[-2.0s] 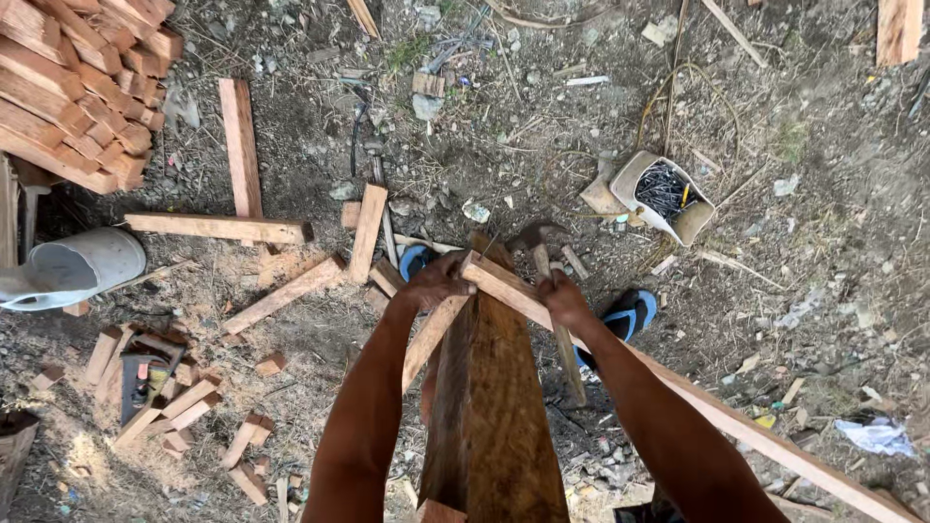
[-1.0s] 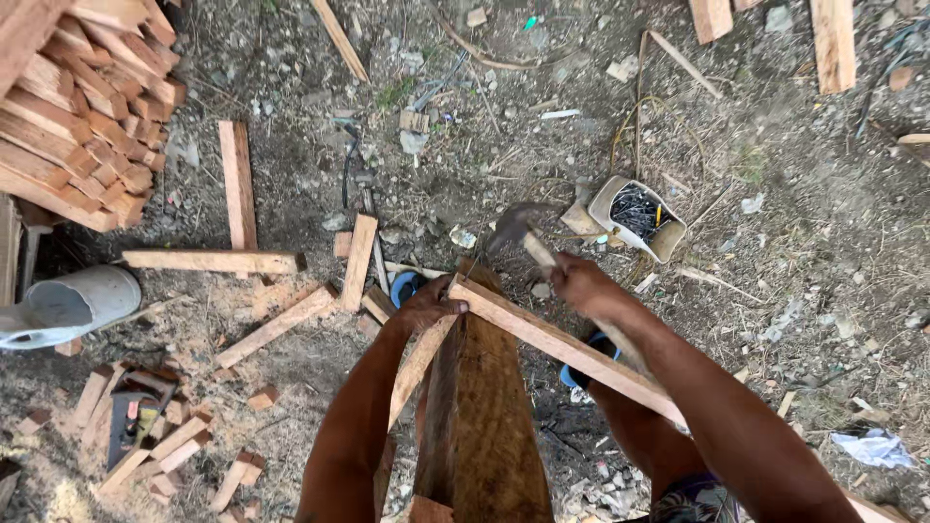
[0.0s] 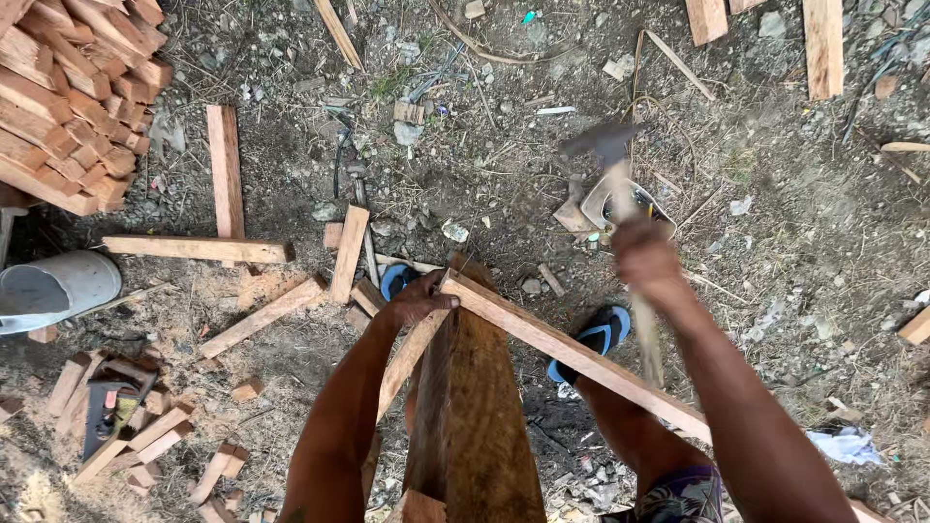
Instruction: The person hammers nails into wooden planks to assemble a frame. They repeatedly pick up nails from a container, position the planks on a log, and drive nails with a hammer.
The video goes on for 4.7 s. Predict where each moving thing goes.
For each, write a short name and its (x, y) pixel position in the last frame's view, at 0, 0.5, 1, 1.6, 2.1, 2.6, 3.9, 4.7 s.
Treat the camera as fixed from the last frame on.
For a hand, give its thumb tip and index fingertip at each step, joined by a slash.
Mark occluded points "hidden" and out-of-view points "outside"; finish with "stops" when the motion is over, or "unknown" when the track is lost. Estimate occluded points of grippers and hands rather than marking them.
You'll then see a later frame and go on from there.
claw hammer with wooden handle: (629, 232) (554, 302) (549, 309) (565, 315) (582, 269) (565, 335) (612, 248) (566, 302)
long wooden plank: (676, 414) (665, 427) (680, 414) (684, 422) (692, 422) (683, 398) (668, 370) (666, 372)
left hand: (458, 299)/(449, 269) (460, 306)/(445, 273) (462, 306)/(456, 276) (463, 303)/(448, 270) (455, 311)/(447, 274) (425, 235)/(428, 226) (487, 259)/(478, 263) (458, 258)/(467, 252)
right hand: (604, 239)/(599, 242) (547, 285)/(551, 280) (553, 281)/(557, 276) (558, 285)/(560, 281) (566, 271)/(565, 276) (548, 315)/(552, 308) (596, 240)/(587, 242) (554, 302)/(560, 304)

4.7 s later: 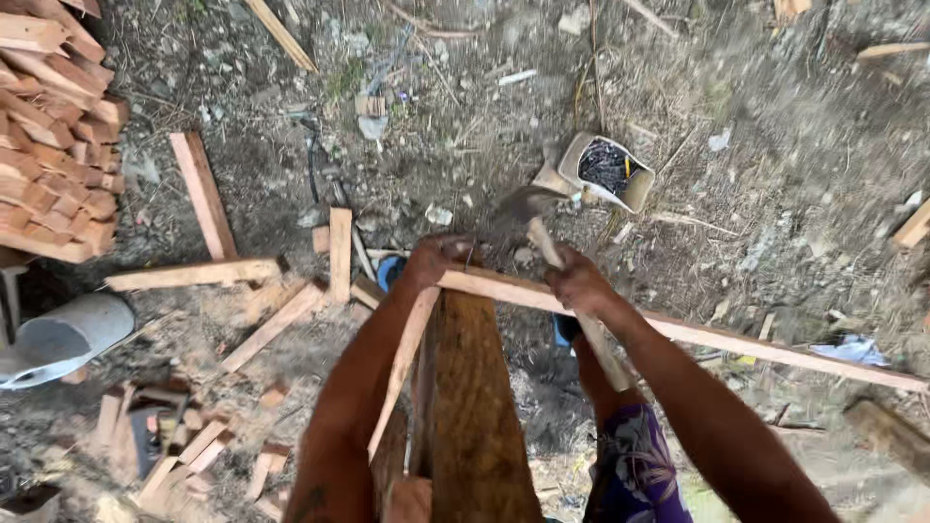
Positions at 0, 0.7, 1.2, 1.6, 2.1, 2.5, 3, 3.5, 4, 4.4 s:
claw hammer with wooden handle: (564, 276) (579, 317) (584, 316) (588, 316) (588, 311) (591, 313) (578, 294) (578, 300) (556, 315) (593, 278)
long wooden plank: (680, 331) (681, 384) (708, 412) (703, 411) (702, 404) (690, 386) (682, 361) (713, 409) (695, 408) (692, 358)
left hand: (449, 250)/(458, 243) (538, 301)/(558, 294) (496, 292)/(512, 279) (504, 288)/(512, 271) (500, 286)/(517, 268) (520, 294)/(534, 274) (532, 299)/(546, 278) (524, 298)/(543, 275) (514, 288)/(517, 276) (536, 126)/(536, 121)
right hand: (552, 278)/(559, 279) (570, 318)/(579, 309) (577, 321)/(578, 325) (581, 318)/(574, 325) (586, 316)/(584, 323) (582, 313)/(578, 318) (564, 293)/(566, 313) (574, 304)/(571, 307) (557, 315)/(561, 308) (575, 277)/(580, 276)

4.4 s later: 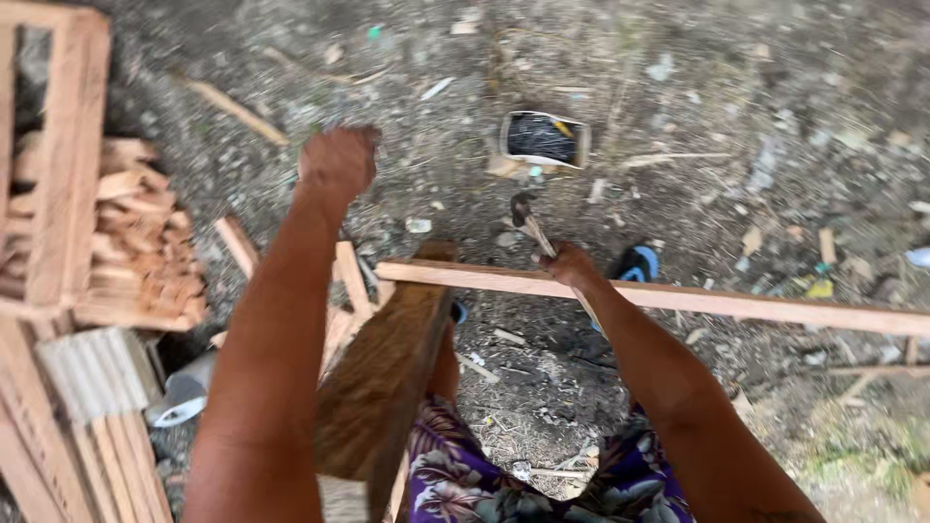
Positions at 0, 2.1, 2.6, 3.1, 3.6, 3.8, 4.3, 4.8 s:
claw hammer with wooden handle: (552, 256) (484, 15) outside outside (527, 44) (496, 223) (498, 232) (507, 277)
long wooden plank: (690, 301) (643, 264) (638, 262) (646, 258) (652, 264) (656, 271) (697, 298) (697, 298)
left hand: (361, 162)/(371, 155) (409, 264)/(416, 265) (404, 264)/(411, 265) (407, 258)/(413, 260) (407, 255)/(417, 255) (407, 259)/(413, 258) (379, 196)/(383, 197) (397, 219)/(390, 210)
right hand: (530, 262)/(542, 259) (468, 72)/(478, 70) (487, 88)/(490, 89) (478, 117)/(481, 117) (474, 180)/(477, 180) (495, 199)/(497, 198) (488, 226)/(494, 229) (491, 277)/(505, 277)

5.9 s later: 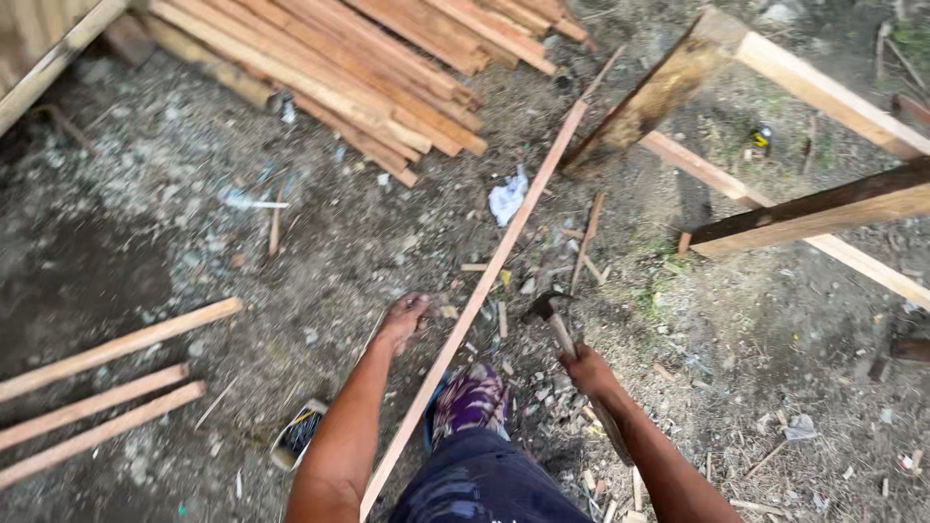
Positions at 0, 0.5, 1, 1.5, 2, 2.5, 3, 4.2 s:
claw hammer with wooden handle: (575, 363) (650, 181) outside outside (567, 25) (562, 57) (560, 58) (532, 5)
long wooden plank: (468, 317) (468, 317) (457, 281) (463, 258) (478, 247) (480, 240) (474, 234) (472, 248)
left hand: (426, 298)/(427, 296) (460, 210)/(464, 212) (505, 128)/(505, 132) (512, 105)/(509, 110) (523, 101)/(522, 108) (528, 106)/(525, 114) (530, 73)/(526, 72) (544, 71)/(543, 78)
right hand: (560, 351)/(569, 356) (648, 183)/(649, 185) outside (603, 4)/(606, 3) (555, 31)/(558, 36) (549, 57)/(549, 66) (550, 57)/(550, 68) outside/(521, 5)

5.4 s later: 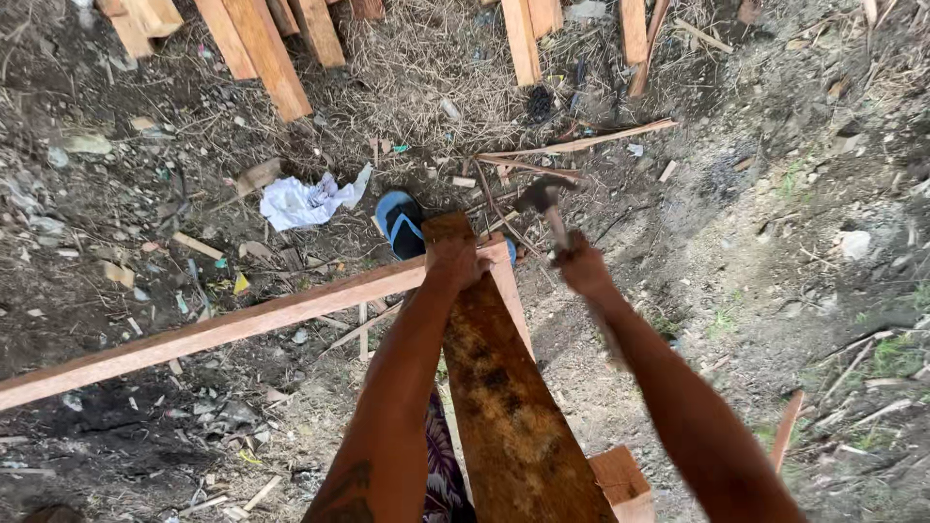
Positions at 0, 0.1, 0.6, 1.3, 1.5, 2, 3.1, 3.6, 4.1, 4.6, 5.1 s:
claw hammer with wooden handle: (570, 254) (586, 214) (530, 175) (563, 115) (542, 178) (543, 171) (537, 168) (526, 129) (582, 287) (592, 308) (567, 184)
left hand: (492, 263)/(470, 239) (492, 261)/(467, 246) (491, 261)/(467, 231) (497, 266)/(473, 253) (494, 263)/(471, 247) (493, 270)/(481, 244) (462, 229)/(466, 228) (469, 237)/(470, 237) (604, 376)/(601, 366) (627, 435)/(588, 423) (631, 456)/(612, 426)
right hand: (558, 242)/(560, 240) (583, 221)/(585, 223) (537, 166)/(533, 167) (555, 154)/(551, 123) (557, 200)/(547, 176) (550, 204)/(553, 186) (529, 178)/(532, 175) (510, 168)/(515, 163) (573, 294)/(581, 290) (584, 307)/(595, 308) (567, 197)/(572, 183)

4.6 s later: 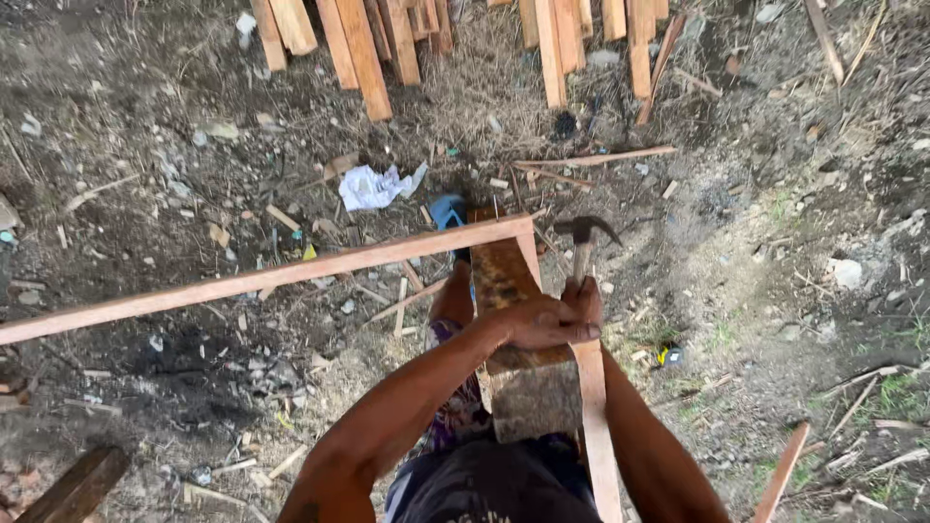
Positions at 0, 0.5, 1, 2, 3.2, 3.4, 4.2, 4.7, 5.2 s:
claw hammer with wooden handle: (580, 279) (559, 156) (540, 98) (603, 52) (523, 210) (525, 218) (486, 193) (490, 188) (513, 227)
long wooden plank: (218, 288) (218, 288) (218, 288) (218, 288) (218, 288) (218, 288) (254, 313) (260, 295) (253, 283)
left hand: (595, 331)/(568, 343) (596, 336)/(587, 340) (591, 330)/(596, 341) (584, 341)/(586, 350) (592, 340)/(590, 348) (535, 276)/(542, 276) (486, 254)/(488, 235) (477, 242)/(482, 223) (453, 213)/(460, 208)
right hand: (573, 276)/(583, 280) (558, 165)/(563, 157) (541, 109)/(540, 81) (585, 58)/(599, 37) (521, 213)/(515, 189) (532, 227)/(524, 224) (470, 147)/(472, 166) (477, 158)/(480, 156) (529, 224)/(517, 226)

